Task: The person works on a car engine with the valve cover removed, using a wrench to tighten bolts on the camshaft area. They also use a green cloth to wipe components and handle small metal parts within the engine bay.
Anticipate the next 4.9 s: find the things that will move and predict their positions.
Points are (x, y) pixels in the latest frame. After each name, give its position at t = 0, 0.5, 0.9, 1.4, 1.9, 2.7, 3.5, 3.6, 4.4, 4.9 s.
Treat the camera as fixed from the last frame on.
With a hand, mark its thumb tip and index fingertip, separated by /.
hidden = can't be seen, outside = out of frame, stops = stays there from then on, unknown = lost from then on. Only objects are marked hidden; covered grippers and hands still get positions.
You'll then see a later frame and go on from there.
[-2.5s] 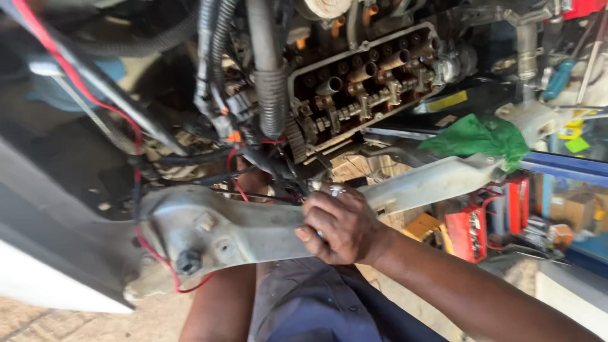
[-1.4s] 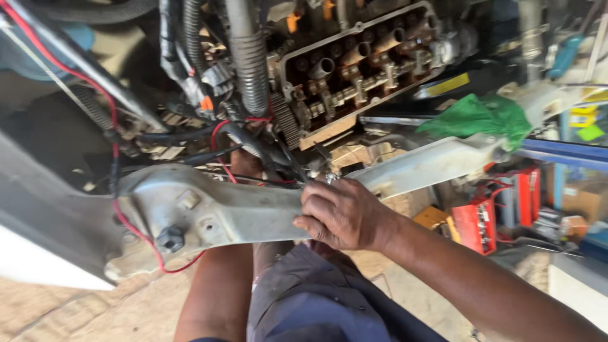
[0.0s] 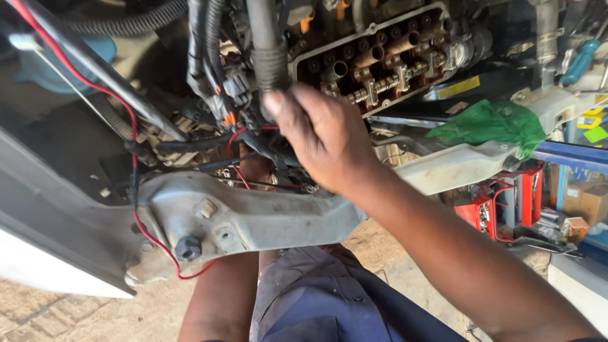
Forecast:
metal ratchet wrench: hidden (296, 163) (296, 167) (295, 172) (296, 167) (298, 158) (295, 161) (291, 155) (251, 117) (257, 128)
left hand: (241, 138)/(262, 126) (242, 121)/(262, 116) (237, 131)/(259, 122) (234, 127)/(251, 116) (241, 137)/(261, 130) (257, 132)/(256, 118) (259, 140)/(258, 132) (265, 141)/(258, 134) (235, 125)/(233, 114) (243, 133)/(240, 123)
right hand: (271, 117)/(279, 129) (281, 196)/(298, 202) (289, 142)/(297, 159) (284, 209)/(302, 208) (256, 114)/(270, 126) (287, 200)/(291, 196) (295, 188)/(319, 199) (293, 166)/(312, 184) (257, 81)/(263, 93) (261, 92)/(275, 118)

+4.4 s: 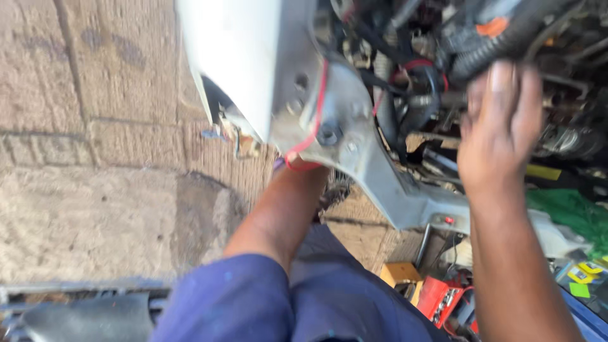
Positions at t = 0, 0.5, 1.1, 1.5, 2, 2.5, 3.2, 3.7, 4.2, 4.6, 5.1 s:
metal ratchet wrench: (451, 100) (446, 114) (434, 165) (469, 115) (446, 134) (458, 201) (485, 144) (465, 203) (495, 168) (497, 177) (498, 187)
left hand: (353, 90)/(357, 79) (356, 101)/(358, 91) (354, 102)/(356, 92) (346, 110)/(349, 100) (350, 79)/(353, 72) (359, 128)/(361, 119) (334, 111)/(336, 102) (405, 134)/(407, 118) (387, 121)/(390, 108) (360, 97)/(381, 99) (375, 125)/(381, 120)
right hand: (506, 72)/(488, 86) (501, 85)/(473, 118) (454, 169)/(444, 179) (530, 80)/(500, 100) (457, 149)/(450, 163) (467, 225)/(459, 237) (517, 134)/(497, 152) (460, 234)/(463, 243) (492, 182)/(486, 196) (519, 147)/(499, 156) (484, 203)/(481, 224)

